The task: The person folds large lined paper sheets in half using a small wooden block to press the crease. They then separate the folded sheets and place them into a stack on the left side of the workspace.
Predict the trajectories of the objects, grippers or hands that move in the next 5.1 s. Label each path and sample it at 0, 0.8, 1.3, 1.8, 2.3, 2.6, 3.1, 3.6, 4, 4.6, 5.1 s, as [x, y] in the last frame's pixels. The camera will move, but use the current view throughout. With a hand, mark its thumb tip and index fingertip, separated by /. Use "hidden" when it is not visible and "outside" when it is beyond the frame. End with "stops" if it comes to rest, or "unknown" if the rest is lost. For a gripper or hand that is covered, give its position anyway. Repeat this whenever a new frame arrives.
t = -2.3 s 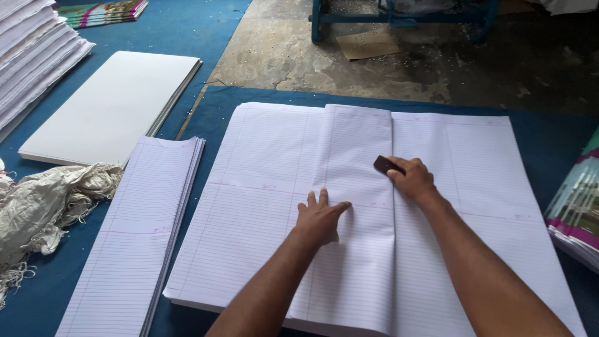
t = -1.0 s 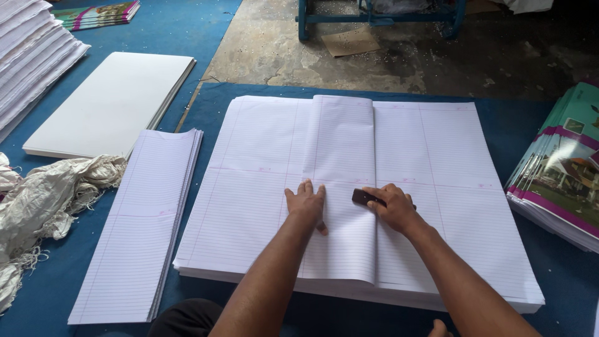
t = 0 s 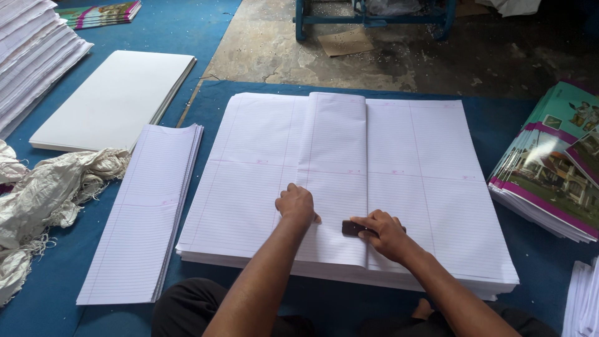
small dark wooden block: [369, 229] [375, 258] [386, 240] [488, 212] [529, 250] [533, 264] stops
folded bundle of lined sheets: [334, 173] [336, 174] [336, 175] [337, 176] [339, 174] [339, 173] [339, 174] [339, 173] [331, 172] [348, 166] [386, 161]
left hand: [321, 221]/[297, 197] [321, 221]/[296, 189] [320, 223]/[295, 189] [321, 223]/[296, 190] [323, 223]/[297, 189] [323, 223]/[297, 188] [315, 215]/[317, 200] [379, 221]/[356, 190] [370, 207]/[349, 176] [363, 171]/[361, 168] [382, 137]/[384, 132]
right hand: [360, 236]/[352, 221] [366, 266]/[354, 253] [383, 248]/[376, 241] [472, 209]/[474, 195] [525, 243]/[530, 237] [522, 246]/[531, 247] [474, 199]/[482, 193] [417, 208]/[419, 203] [408, 207]/[411, 202] [394, 204]/[397, 203] [407, 185]/[393, 200]

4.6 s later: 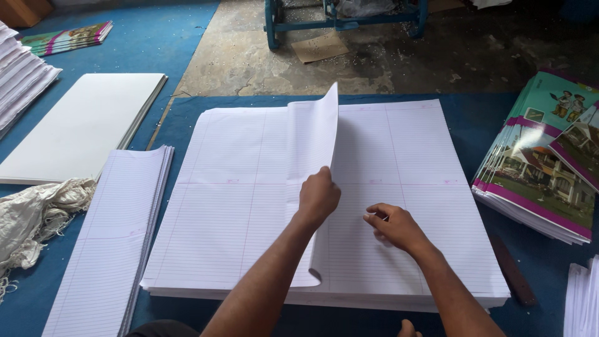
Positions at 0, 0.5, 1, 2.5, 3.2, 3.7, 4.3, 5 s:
folded bundle of lined sheets: [314, 181] [351, 173] [330, 183] [265, 177] [142, 192] [97, 229] [106, 240] [109, 240]
left hand: [329, 185]/[328, 182] [342, 150]/[345, 143] [302, 184]/[302, 177] [229, 194]/[223, 175] [94, 215]/[88, 197] [50, 257]/[45, 240] [56, 268]/[50, 252] [71, 274]/[33, 260]
right hand: [365, 216]/[369, 214] [375, 196]/[366, 211] [354, 219]/[361, 221] [269, 216]/[280, 205] [131, 241]/[152, 217] [79, 281]/[103, 258] [93, 305]/[118, 269] [63, 304]/[82, 294]

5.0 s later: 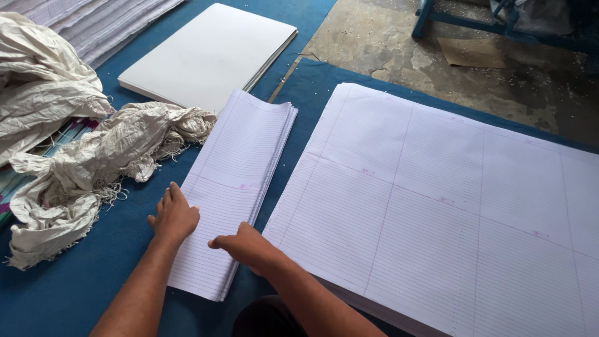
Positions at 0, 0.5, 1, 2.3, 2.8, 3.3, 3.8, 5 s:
left hand: [197, 208]/[169, 183] [268, 195]/[249, 167] [370, 210]/[348, 181] [546, 309]/[533, 281] outside outside outside [437, 264]/[432, 238]
right hand: [208, 243]/[213, 235] [316, 204]/[334, 189] [465, 236]/[466, 222] outside outside outside outside outside

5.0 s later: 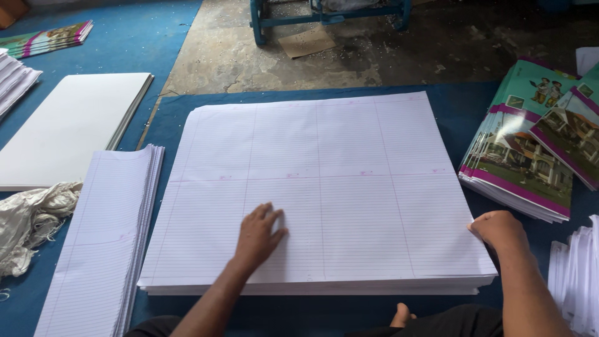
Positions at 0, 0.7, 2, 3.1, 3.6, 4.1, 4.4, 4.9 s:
left hand: [287, 231]/[281, 211] [200, 232]/[170, 227] [185, 248]/[183, 232] [150, 259]/[144, 264] [141, 259]/[140, 258] [137, 270]/[141, 255] [139, 257]/[139, 260] [144, 256]/[142, 266]

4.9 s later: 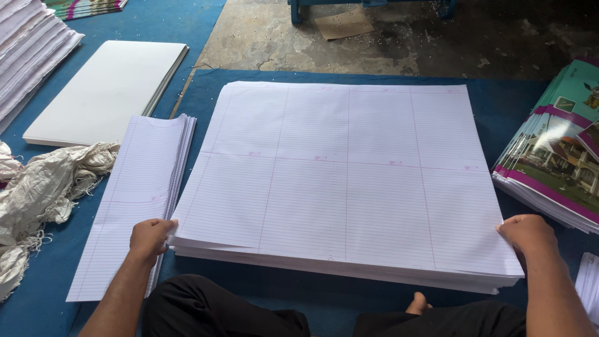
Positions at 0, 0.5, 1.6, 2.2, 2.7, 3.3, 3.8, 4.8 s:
left hand: [176, 220]/[174, 229] [176, 226]/[173, 232] [179, 230]/[175, 235] [178, 230]/[174, 235] [179, 232]/[174, 233] [175, 226]/[172, 216] [280, 203]/[280, 192] [456, 258]/[449, 243]

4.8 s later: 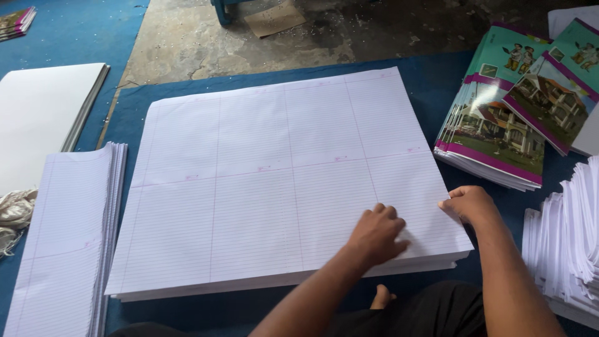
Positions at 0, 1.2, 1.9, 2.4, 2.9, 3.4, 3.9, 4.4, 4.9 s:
left hand: [406, 246]/[399, 231] [418, 209]/[412, 208] [397, 157]/[396, 165] [377, 139]/[385, 148] [358, 126]/[372, 135] [353, 126]/[369, 131] [407, 130]/[381, 129] [405, 132]/[382, 130] [403, 138]/[375, 120]
right hand: [439, 204]/[448, 197] [461, 224]/[463, 235] [451, 234]/[461, 241] [447, 243]/[459, 246] stops

